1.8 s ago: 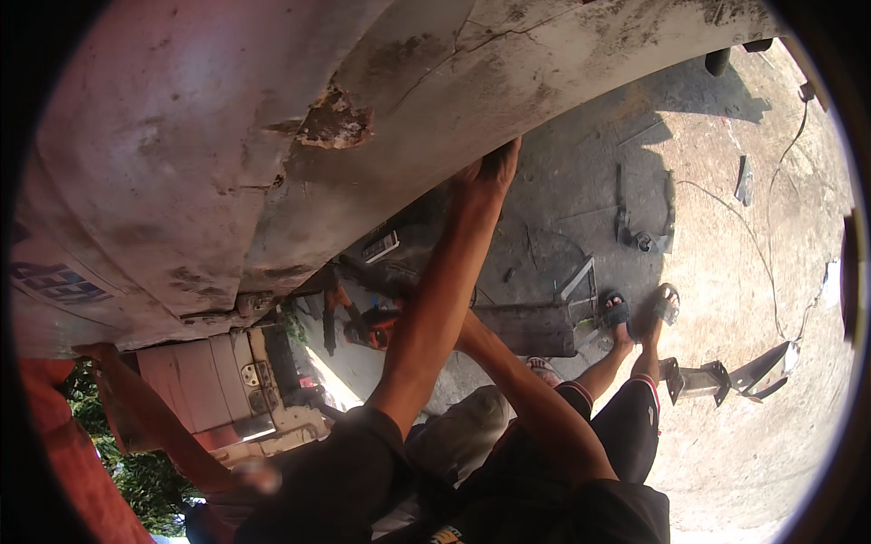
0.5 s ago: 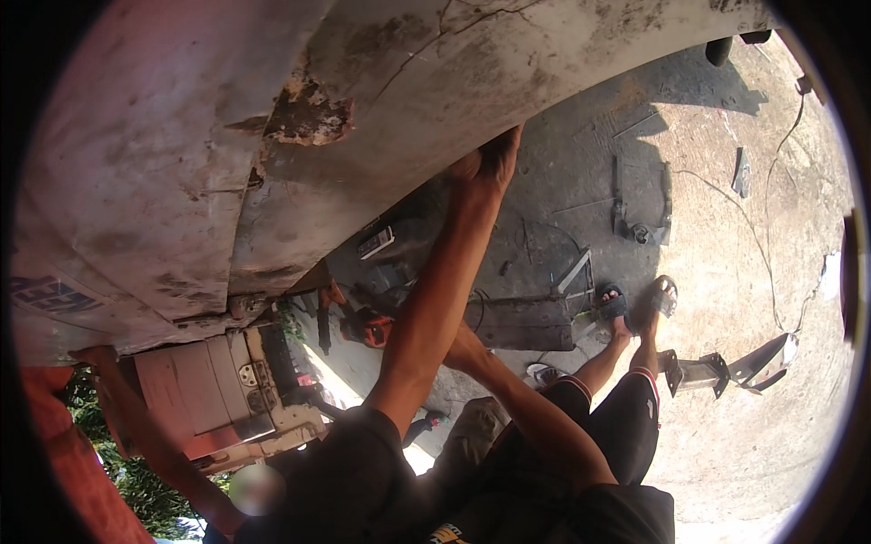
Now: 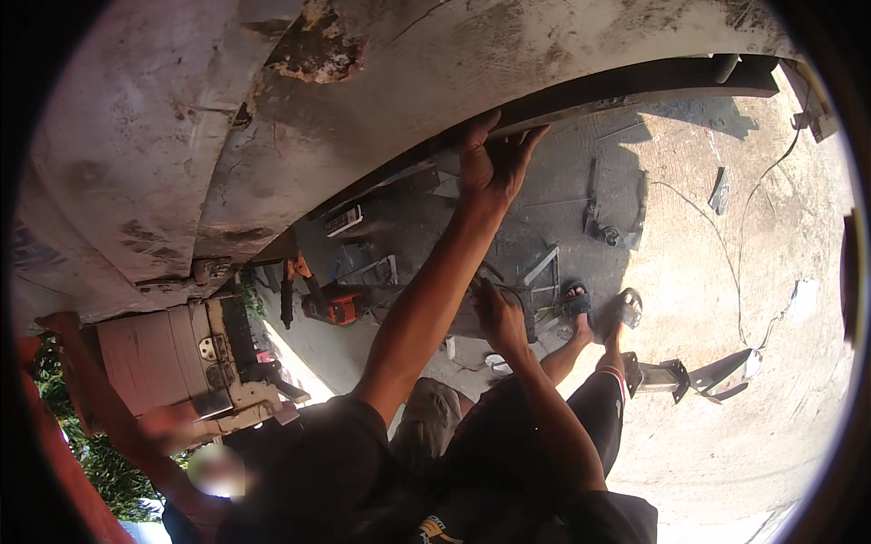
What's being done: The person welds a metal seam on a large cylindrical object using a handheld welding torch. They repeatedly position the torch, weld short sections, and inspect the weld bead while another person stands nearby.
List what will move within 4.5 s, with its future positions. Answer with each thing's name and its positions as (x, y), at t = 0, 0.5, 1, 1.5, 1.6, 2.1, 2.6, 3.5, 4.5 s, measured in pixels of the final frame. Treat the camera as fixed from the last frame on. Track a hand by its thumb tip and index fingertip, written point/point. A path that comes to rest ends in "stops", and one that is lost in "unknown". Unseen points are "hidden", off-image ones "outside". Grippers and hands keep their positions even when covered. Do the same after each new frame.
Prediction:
long dark metal bar: (524, 112) (571, 228) (588, 328) (520, 299) (508, 292) (463, 300) (472, 297) (457, 297) (457, 297)
welding electrode holder with cable: (483, 276) (668, 315) (687, 356) (708, 354) (712, 353) (705, 351) (695, 350) (672, 298) (609, 249)
left hand: (497, 113)/(488, 95) (592, 227)/(587, 201) (597, 325)/(596, 310) (495, 312)/(502, 300) (488, 305)/(492, 295) (438, 314)/(447, 304) (433, 312)/(446, 308) (388, 410)/(394, 376) (375, 432)/(374, 411)
right hand: (478, 302)/(485, 284) (651, 319)/(648, 323) (680, 354)/(671, 357) (695, 360)/(694, 364) (696, 358)/(695, 363) (690, 357)/(692, 365) (677, 358)/(683, 358) (665, 309)/(664, 304) (610, 284)/(608, 275)

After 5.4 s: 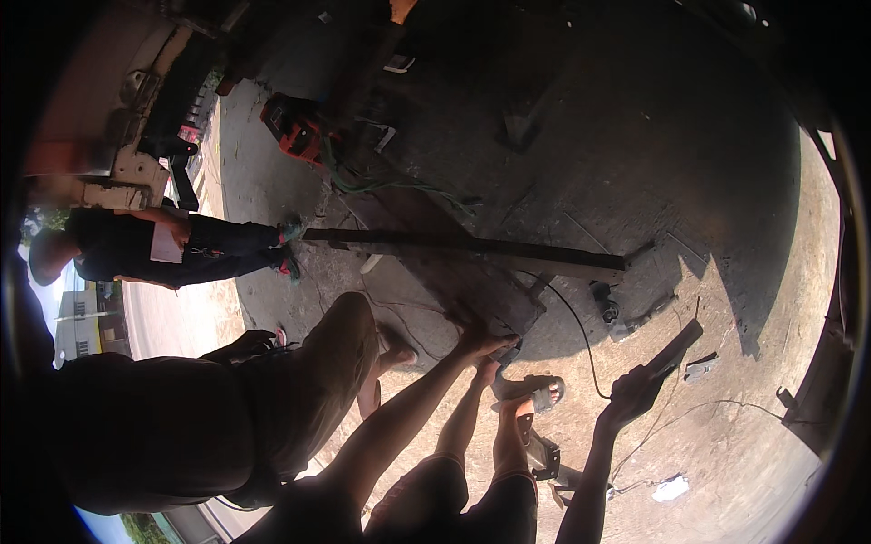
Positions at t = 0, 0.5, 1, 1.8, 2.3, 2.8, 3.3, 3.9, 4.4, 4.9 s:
welding electrode holder with cable: (671, 354) (638, 94) (621, 73) (625, 86) (633, 86) (639, 85) (633, 92) (632, 105) (576, 190) (632, 314)
right hand: (653, 368)/(646, 364) (635, 138)/(639, 114) (621, 115)/(628, 82) (630, 119)/(624, 105) (634, 116)/(628, 99) (640, 114)/(633, 103) (634, 123)/(629, 115) (630, 140)/(626, 133) (569, 286)/(602, 214) (624, 375)/(619, 358)

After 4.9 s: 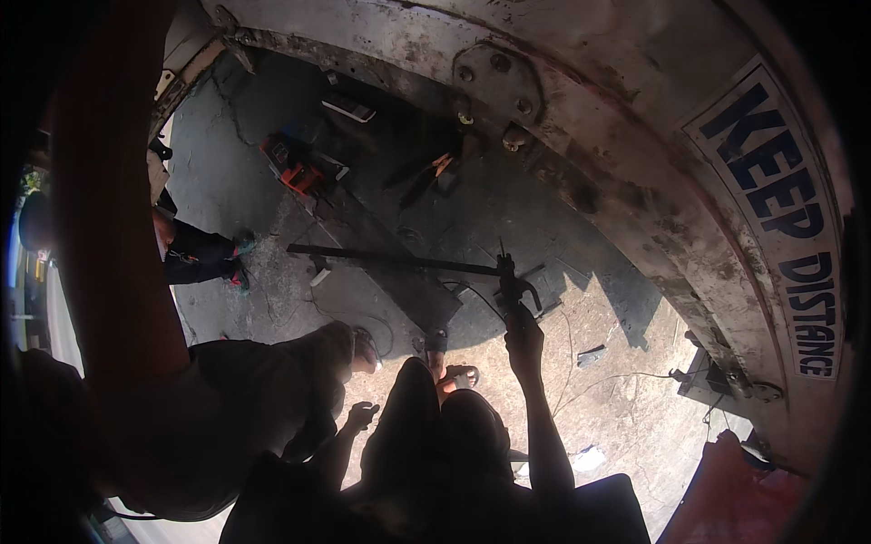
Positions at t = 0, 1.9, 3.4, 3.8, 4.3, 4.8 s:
welding electrode holder with cable: (510, 288) (562, 336) (480, 179) (488, 180) (487, 183) (485, 187)
left hand: (379, 404)/(372, 404) (425, 354)/(418, 353) (407, 409)/(405, 403) unknown
right hand: (509, 316)/(507, 311) (578, 371)/(580, 345) (493, 209)/(498, 218) (500, 208)/(503, 222) (502, 210)/(502, 222) (499, 216)/(498, 221)

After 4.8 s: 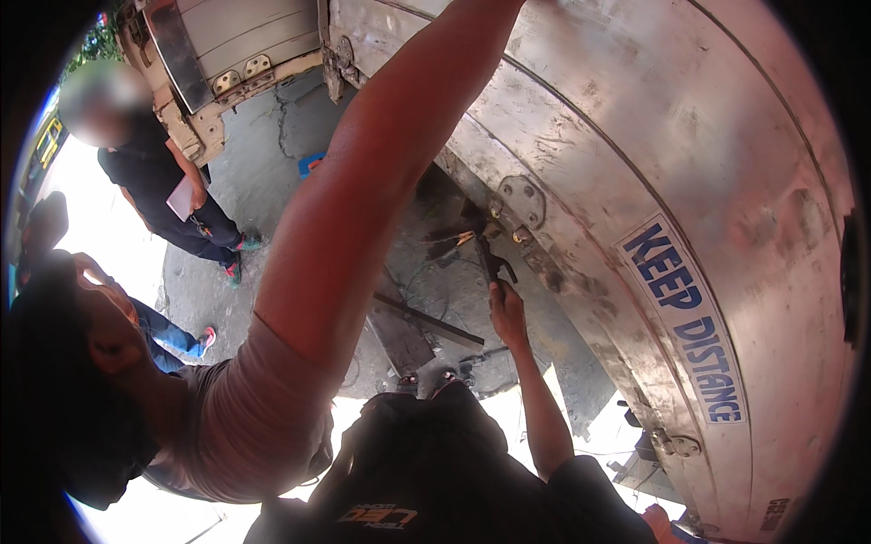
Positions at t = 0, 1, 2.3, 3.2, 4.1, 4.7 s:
welding electrode holder with cable: (489, 262) (488, 265) (478, 272) (473, 283) (479, 273) (487, 312)
right hand: (493, 285)/(490, 289) (489, 292)/(483, 298) (481, 293)/(479, 293) (475, 301)/(474, 300) (478, 296)/(479, 292) (485, 331)/(489, 327)

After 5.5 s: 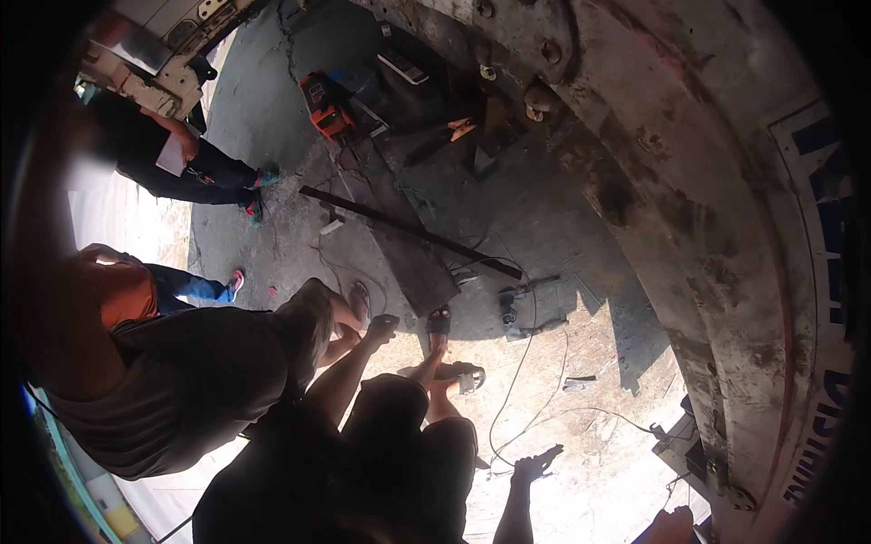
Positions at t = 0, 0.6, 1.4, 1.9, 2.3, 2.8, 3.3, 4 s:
long dark metal bar: (411, 230) (416, 229) (419, 234) (412, 231) (416, 234) (416, 237) (424, 234) (443, 253)
welding electrode holder with cable: (544, 460) (512, 500) (562, 338) (521, 163) (506, 162) (504, 162) (534, 360) (551, 458)
left hand: (398, 321)/(398, 321) (397, 218)/(388, 221) (400, 216)/(402, 222) (404, 216)/(406, 224) (404, 218)/(407, 226) (402, 218)/(406, 227) (404, 214)/(410, 222) (411, 216)/(407, 219)
right hand: (530, 453)/(561, 446) (510, 497)/(527, 495) (543, 359)/(556, 350) (506, 177)/(518, 162) (495, 182)/(511, 161) (497, 182)/(514, 161) (511, 371)/(520, 368) (533, 451)/(534, 451)

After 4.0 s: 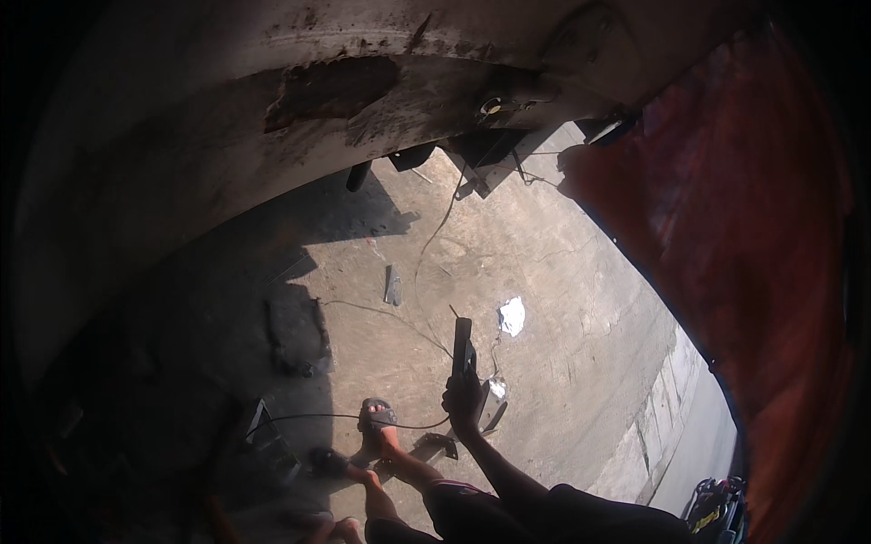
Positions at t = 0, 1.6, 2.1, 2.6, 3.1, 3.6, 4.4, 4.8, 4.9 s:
long dark metal bar: (225, 449) (305, 464) (340, 392) (283, 330) (274, 315) (226, 301) (187, 271) (193, 256) (215, 249)
welding electrode holder with cable: (464, 350) (451, 391) (450, 353) (422, 288) (443, 256) (423, 273) (358, 257) (348, 238) (345, 242)
left hand: (197, 467)/(201, 469) (304, 456)/(308, 460) (371, 364)/(354, 386) (315, 303)/(293, 329) (289, 310)/(271, 317) (239, 313)/(207, 305) (184, 279)/(158, 269) (175, 268)/(157, 257) (168, 272)/(162, 252)
right hand: (453, 374)/(453, 372) (428, 401)/(427, 398) (418, 400)/(420, 385) (390, 332)/(387, 320) (402, 299)/(407, 281) (423, 311)/(408, 290) (367, 258)/(346, 239) (361, 222)/(348, 234) (358, 219)/(345, 233)

